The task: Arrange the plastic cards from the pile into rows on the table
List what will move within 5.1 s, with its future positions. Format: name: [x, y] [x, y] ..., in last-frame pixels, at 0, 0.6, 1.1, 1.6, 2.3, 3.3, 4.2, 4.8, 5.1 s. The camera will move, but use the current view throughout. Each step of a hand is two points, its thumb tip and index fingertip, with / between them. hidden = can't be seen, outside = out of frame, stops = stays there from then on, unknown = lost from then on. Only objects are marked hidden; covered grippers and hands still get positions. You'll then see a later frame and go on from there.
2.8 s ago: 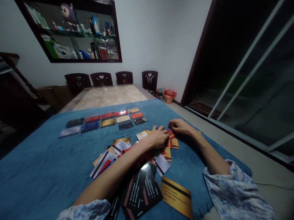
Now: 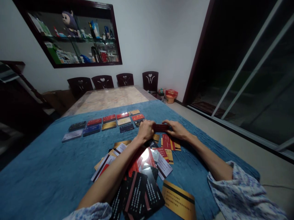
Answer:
red card with gold stripe: [161, 128] [160, 125] [159, 124] [159, 126] [153, 129] [134, 135] [110, 134] [101, 129] [97, 126]
left hand: [151, 127]/[156, 127] [150, 125]/[154, 122] [151, 127]/[153, 124] [152, 130]/[153, 125] [144, 137]/[147, 128] [126, 141]/[130, 134] [101, 141]/[107, 135] [92, 135]/[99, 130] [89, 132]/[96, 127]
right hand: [167, 130]/[161, 125] [166, 130]/[161, 121] [165, 128]/[161, 121] [164, 129]/[160, 120] [157, 133]/[154, 126] [140, 138]/[137, 131] [119, 136]/[118, 132] [108, 132]/[108, 127] [105, 128]/[105, 125]

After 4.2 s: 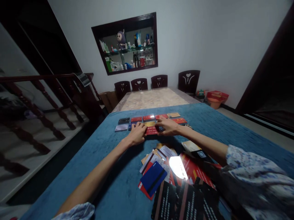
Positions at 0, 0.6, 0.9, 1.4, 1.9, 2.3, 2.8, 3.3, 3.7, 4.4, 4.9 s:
red card with gold stripe: [152, 131] [143, 124] [139, 121] [136, 118] stops
left hand: [144, 135]/[148, 131] [136, 128]/[141, 125] [133, 125]/[138, 122] [131, 122]/[134, 120] [130, 122]/[134, 121] [130, 123]/[134, 121] [131, 123]/[135, 121] [130, 124]/[136, 119] [132, 120]/[136, 116] [144, 122]/[146, 123] [159, 126]/[163, 128]
right hand: [159, 134]/[158, 131] [149, 128]/[148, 124] [146, 124]/[145, 121] [142, 120]/[141, 118] [141, 122]/[140, 120] [141, 122]/[140, 120] [141, 121]/[141, 120] [141, 121]/[142, 120] [141, 119]/[140, 117] [156, 117]/[155, 119] [170, 121]/[170, 123]

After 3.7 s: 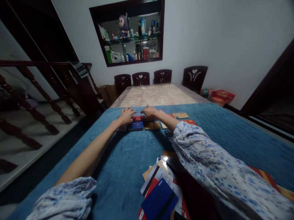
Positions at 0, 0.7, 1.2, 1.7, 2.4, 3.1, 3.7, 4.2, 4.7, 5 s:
red card with gold stripe: [266, 178] [266, 178] [266, 178] [266, 178] [266, 178] [257, 168] [256, 163] [253, 159] [256, 158] [256, 158]
left hand: [132, 119]/[137, 114] [146, 123]/[149, 124] [165, 129]/[169, 131] [189, 138]/[193, 140] [243, 171]/[244, 175] [243, 166]/[241, 163] [242, 166]/[238, 167] [240, 161]/[234, 162] [237, 161]/[232, 159] [238, 157]/[235, 157]
right hand: [142, 119]/[141, 115] [161, 117]/[159, 119] [179, 123]/[178, 125] [203, 132]/[202, 134] [236, 148]/[231, 149] [248, 156]/[233, 151] [256, 166]/[234, 148] [248, 163]/[238, 149] [252, 164]/[246, 154] [256, 161]/[251, 157]

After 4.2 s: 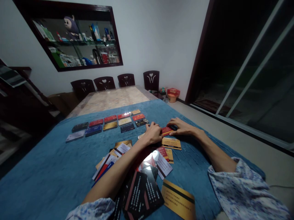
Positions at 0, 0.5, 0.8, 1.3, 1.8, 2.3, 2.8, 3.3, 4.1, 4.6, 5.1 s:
red card with gold stripe: [167, 131] [167, 131] [167, 130] [164, 126] [162, 126] [162, 126] [161, 125] [161, 124] [160, 127] [156, 129] [147, 130]
left hand: [162, 135]/[161, 137] [162, 135]/[161, 136] [161, 133]/[162, 133] [156, 129]/[160, 130] [154, 129]/[158, 123] [154, 131]/[156, 125] [152, 130]/[155, 124] [153, 130]/[155, 123] [152, 132]/[154, 127] [147, 134]/[149, 129] [139, 135]/[141, 131]
right hand: [168, 135]/[166, 128] [168, 134]/[168, 130] [168, 132]/[169, 131] [169, 126]/[169, 128] [169, 126]/[166, 122] [168, 129]/[164, 122] [167, 129]/[162, 121] [166, 128]/[162, 120] [164, 129]/[160, 123] [160, 132]/[156, 125] [152, 134]/[148, 127]

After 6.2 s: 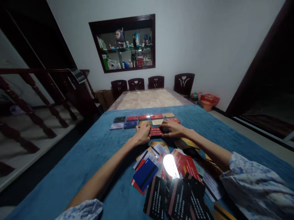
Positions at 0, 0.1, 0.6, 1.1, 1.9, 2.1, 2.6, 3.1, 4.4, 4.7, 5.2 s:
red card with gold stripe: [156, 131] [154, 131] [142, 126] [136, 120] [132, 118] stops
left hand: [148, 136]/[151, 132] [146, 136]/[149, 131] [136, 131]/[140, 126] [130, 124]/[134, 121] [127, 121]/[130, 118] [127, 121]/[129, 119] [126, 122]/[130, 120] [126, 122]/[130, 121] [131, 126]/[137, 123] [133, 132]/[138, 130] [141, 148]/[141, 146]
right hand: [162, 136]/[159, 130] [160, 136]/[158, 130] [150, 130]/[149, 127] [142, 124]/[142, 121] [137, 120]/[137, 118] [136, 120]/[137, 118] [136, 121]/[137, 119] [137, 120]/[137, 120] [143, 120]/[143, 122] [147, 128]/[146, 129] [147, 143]/[147, 144]

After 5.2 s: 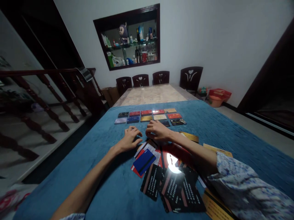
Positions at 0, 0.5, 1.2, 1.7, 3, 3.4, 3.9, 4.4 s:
blue card with black stripe: [144, 161] [144, 156] [141, 146] [139, 144] [139, 137] stops
left hand: [142, 140]/[142, 139] [144, 156]/[142, 143] [139, 146]/[141, 145] [140, 150]/[141, 144] [130, 139]/[136, 134] [130, 141]/[136, 136] stops
right hand: [147, 136]/[148, 137] [146, 141]/[146, 142] [146, 150]/[142, 142] [145, 144]/[145, 142] [149, 138]/[140, 131] [148, 138]/[140, 131] [146, 137]/[139, 131] [144, 137]/[138, 130]

